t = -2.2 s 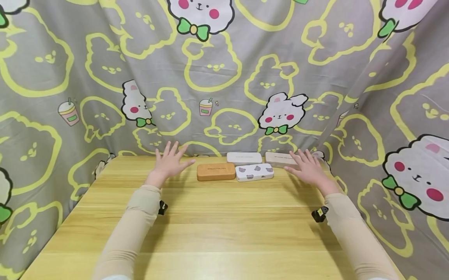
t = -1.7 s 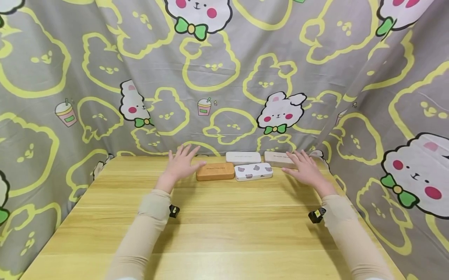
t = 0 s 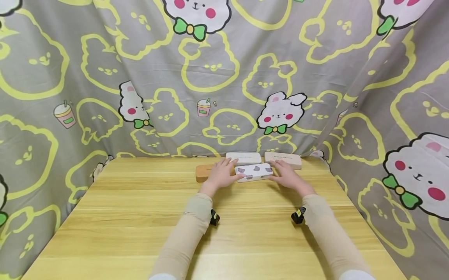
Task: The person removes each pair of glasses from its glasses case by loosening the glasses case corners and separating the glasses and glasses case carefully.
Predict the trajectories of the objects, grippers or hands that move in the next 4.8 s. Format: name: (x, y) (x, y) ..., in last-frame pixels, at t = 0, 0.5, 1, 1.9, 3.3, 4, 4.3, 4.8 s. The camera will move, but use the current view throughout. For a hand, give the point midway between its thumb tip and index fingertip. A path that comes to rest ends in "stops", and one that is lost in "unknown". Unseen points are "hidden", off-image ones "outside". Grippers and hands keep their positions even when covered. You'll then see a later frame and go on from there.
white glasses case with gray bear pattern: (253, 172) (254, 172) (254, 171) (254, 172) (256, 172) (263, 172) (267, 173) (276, 177)
left hand: (241, 167) (249, 170) (249, 172) (249, 175) (250, 174) (257, 173) (262, 173) (269, 177)
right hand: (270, 169) (265, 171) (262, 172) (262, 172) (265, 171) (273, 171) (279, 172) (287, 176)

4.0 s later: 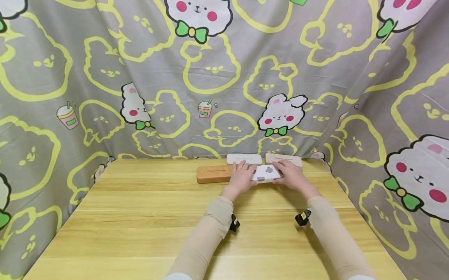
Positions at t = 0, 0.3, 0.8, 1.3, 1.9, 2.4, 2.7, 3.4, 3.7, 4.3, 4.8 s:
white glasses case with gray bear pattern: (264, 173) (268, 174) (277, 178) (285, 182) (296, 187) (301, 192) (304, 196) (306, 199) stops
left hand: (258, 174) (263, 175) (270, 178) (279, 183) (289, 188) (295, 192) (297, 196) (300, 199) (300, 199) (297, 199) (295, 199)
right hand: (274, 173) (279, 174) (288, 177) (298, 182) (309, 189) (314, 193) (315, 196) stops

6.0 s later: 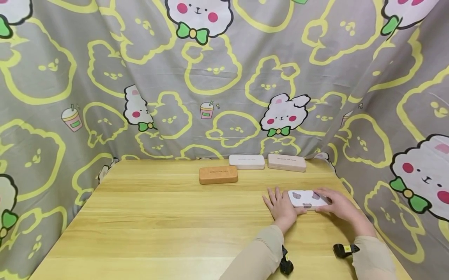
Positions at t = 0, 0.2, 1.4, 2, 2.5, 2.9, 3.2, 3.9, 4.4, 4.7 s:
right hand: (317, 201) (316, 201) (317, 197) (319, 194) (319, 189) (319, 185) (318, 183) (320, 184) (324, 186) (318, 191)

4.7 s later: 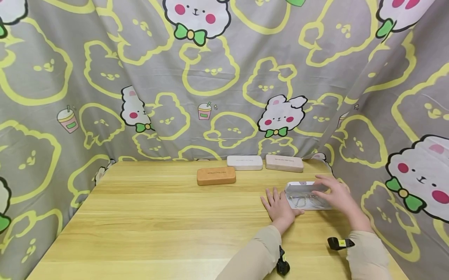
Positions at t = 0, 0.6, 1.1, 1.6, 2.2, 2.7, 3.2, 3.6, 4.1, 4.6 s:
right hand: (315, 191) (312, 198) (311, 199) (310, 199) (312, 200) (312, 199) (313, 198) (314, 198) (316, 196) (321, 198)

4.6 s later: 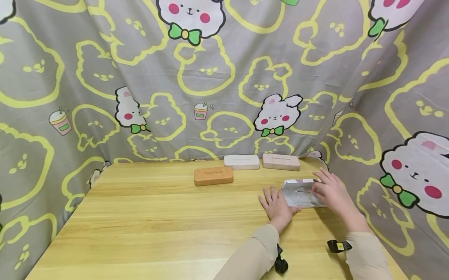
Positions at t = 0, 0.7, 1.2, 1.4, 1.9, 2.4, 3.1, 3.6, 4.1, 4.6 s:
thin gold-framed glasses: (312, 194) (316, 203) (316, 209) (316, 211) (315, 214) (314, 216) stops
right hand: (317, 196) (324, 203) (322, 209) (322, 211) (320, 214) (319, 216) (318, 216) (317, 215) (317, 211) (317, 203)

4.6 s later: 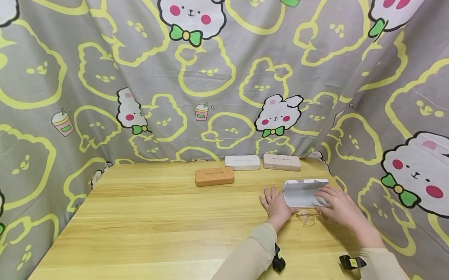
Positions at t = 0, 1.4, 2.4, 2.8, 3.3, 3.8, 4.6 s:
right hand: (318, 203) (318, 184) (310, 179) (311, 178) (311, 181) (311, 184) (311, 185)

